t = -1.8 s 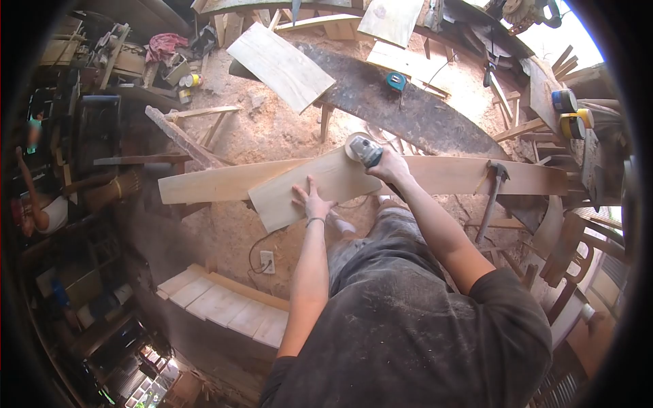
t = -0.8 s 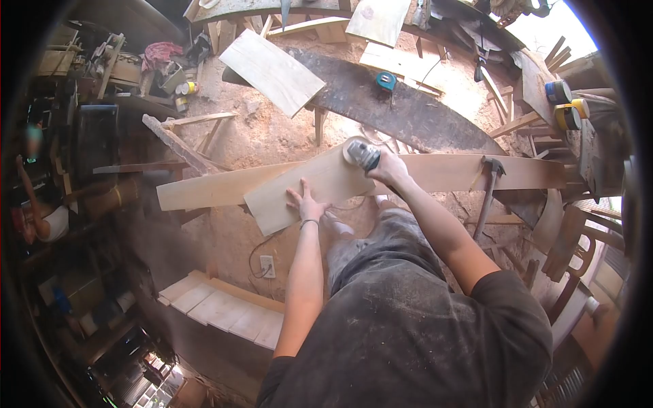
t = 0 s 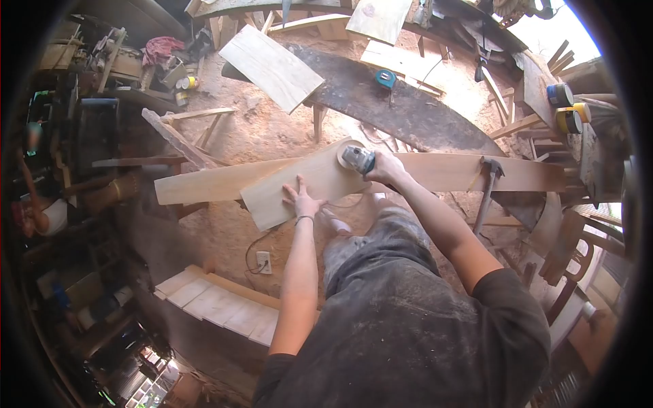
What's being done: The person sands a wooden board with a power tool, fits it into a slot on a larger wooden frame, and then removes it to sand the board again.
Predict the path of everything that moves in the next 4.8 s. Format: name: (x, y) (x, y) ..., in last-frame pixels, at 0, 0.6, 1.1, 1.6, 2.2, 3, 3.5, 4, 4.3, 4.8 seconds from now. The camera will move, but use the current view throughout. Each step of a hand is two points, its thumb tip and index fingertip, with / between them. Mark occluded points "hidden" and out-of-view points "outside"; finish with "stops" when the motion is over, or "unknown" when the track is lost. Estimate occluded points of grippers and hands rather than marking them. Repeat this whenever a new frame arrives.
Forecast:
angle grinder with sanding disc: (361, 160) (362, 192) (383, 185) (374, 171) (362, 179) (361, 192) (378, 189) (371, 179) (366, 176) (274, 184)
short pale wooden board: (304, 186) (305, 185) (305, 185) (304, 186) (299, 183) (303, 185) (304, 185) (304, 184) (304, 186) (282, 197)
right hand: (367, 179)/(376, 164) (367, 211)/(378, 194) (381, 203)/(393, 193) (375, 189)/(383, 174) (371, 199)/(373, 180) (367, 209)/(374, 191) (384, 202)/(393, 185) (380, 192)/(388, 175) (368, 195)/(377, 176) (274, 199)/(282, 189)

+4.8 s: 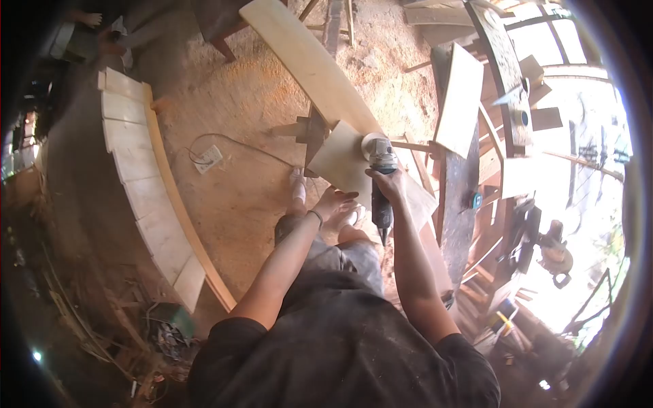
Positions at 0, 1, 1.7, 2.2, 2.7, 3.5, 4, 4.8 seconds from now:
angle grinder with sanding disc: (383, 163) (342, 153) (345, 142) (359, 148) (366, 134) (376, 126) (376, 130) (378, 134)
short pale wooden board: (367, 175) (378, 168) (383, 173) (380, 170) (373, 171) (376, 168) (375, 173) (372, 172)
left hand: (357, 193)/(352, 187) (356, 175)/(357, 171) (359, 181)/(361, 177) stops
right hand: (369, 173)/(377, 172) (332, 165)/(347, 154) (333, 150)/(346, 144) (347, 163)/(362, 153) (351, 142)/(365, 141) (360, 138)/(373, 138) (360, 143)/(372, 141) (361, 142)/(373, 144)

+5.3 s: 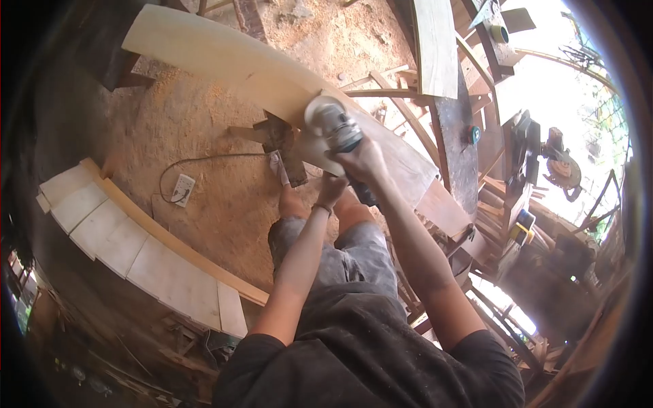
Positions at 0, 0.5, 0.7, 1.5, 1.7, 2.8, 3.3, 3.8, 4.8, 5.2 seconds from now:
angle grinder with sanding disc: (343, 135) (419, 173) (417, 178) (414, 216) (418, 206) (407, 195) (357, 141) (359, 122) (350, 122) (364, 138)
short pale wooden board: (369, 158) (359, 150) (359, 150) (351, 151) (354, 152) (364, 150) stops
left hand: (354, 169)/(349, 160) (327, 189)/(324, 180) (334, 211)/(330, 201) (304, 160)/(332, 128) (306, 156)/(335, 125) (296, 141)/(288, 129) (277, 137)/(295, 139) (299, 155)/(306, 151) (345, 167)/(343, 166) (347, 192)/(346, 184)
right hand: (331, 153)/(347, 137) (404, 179)/(409, 179) (404, 185)/(408, 185) (410, 227)/(416, 217) (410, 215)/(417, 207) (392, 199)/(398, 201) (344, 156)/(358, 151) (342, 137)/(355, 130) (335, 140)/(352, 123) (350, 153)/(365, 145)

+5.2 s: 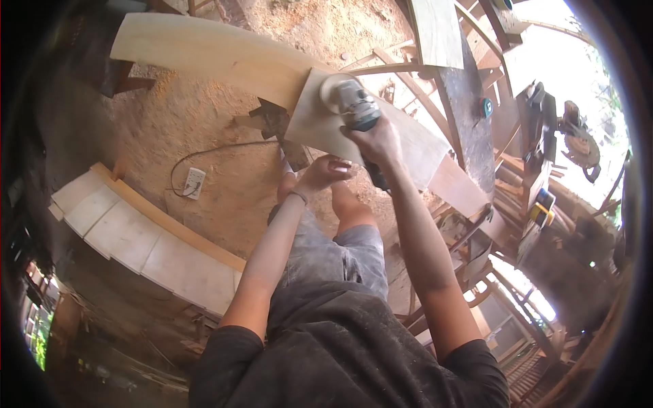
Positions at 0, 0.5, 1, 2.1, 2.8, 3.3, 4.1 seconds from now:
angle grinder with sanding disc: (360, 114) (446, 207) (420, 275) (468, 178) (467, 185) (468, 180) (451, 205)
short pale wooden board: (365, 131) (376, 135) (430, 177) (419, 159) stops
left hand: (350, 173)/(349, 165) (346, 151)/(382, 142) (406, 170)/(417, 159) (430, 140)/(423, 130) stops
right hand: (345, 131)/(364, 121) (439, 202)/(439, 203) (417, 272)/(414, 271) (463, 183)/(465, 188) (462, 192)/(464, 196) (461, 185)/(464, 192) (447, 205)/(446, 215)

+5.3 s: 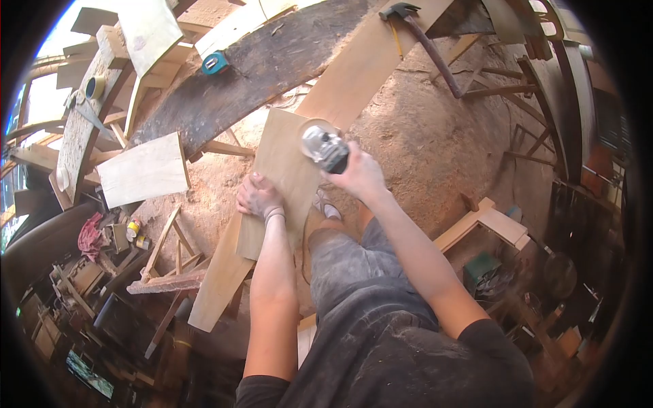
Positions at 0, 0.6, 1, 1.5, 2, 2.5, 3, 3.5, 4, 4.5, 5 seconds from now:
angle grinder with sanding disc: (330, 152) (338, 156) (346, 154) (301, 128) (323, 146) (306, 160) (237, 244) (243, 258) (234, 250) (225, 241) (226, 241)
short pale wooden board: (283, 184) (283, 182) (282, 181) (277, 186) (273, 197) (281, 200) (267, 214) (259, 217) (258, 218) (260, 224) (259, 218)
left hand: (256, 175)/(250, 176) (256, 174)/(252, 177) (257, 175)/(251, 176) (257, 175)/(251, 176) (250, 178)/(245, 174) (295, 253)/(298, 250) (274, 234)/(275, 228) (271, 232)/(275, 225) (270, 233)/(273, 225) (266, 236)/(272, 229) (270, 233)/(273, 225)
right hand: (324, 174)/(351, 149) (331, 178)/(358, 151) (337, 175)/(364, 157) (295, 153)/(321, 130) (313, 169)/(333, 142) (299, 181)/(312, 161) (248, 260)/(247, 237) (258, 271)/(249, 251) (250, 261)/(243, 244) (242, 256)/(236, 235) (242, 257)/(235, 236)

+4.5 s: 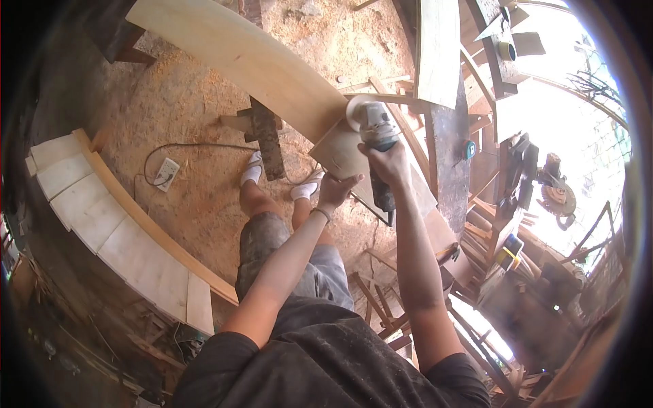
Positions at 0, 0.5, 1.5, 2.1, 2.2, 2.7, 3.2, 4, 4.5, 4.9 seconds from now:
angle grinder with sanding disc: (380, 134) (382, 137) (340, 172) (348, 169) (359, 158) (357, 157) (355, 153) (425, 205) (425, 216) (415, 185)
left hand: (362, 176)/(356, 175) (360, 178)/(356, 174) (360, 184)/(358, 177) (363, 186)/(361, 177) (365, 186)/(362, 181) (365, 188)/(362, 185) (367, 186)/(363, 178) (367, 188)/(359, 178) (363, 183)/(354, 178) (368, 187)/(359, 177)
right hand: (361, 152)/(374, 144) (361, 153)/(377, 145) (337, 188)/(354, 172) (343, 187)/(358, 168) (351, 178)/(366, 163) (350, 176)/(370, 163) (347, 171)/(366, 158) (412, 206)/(414, 212) (418, 221)/(421, 223) (404, 192)/(410, 198)

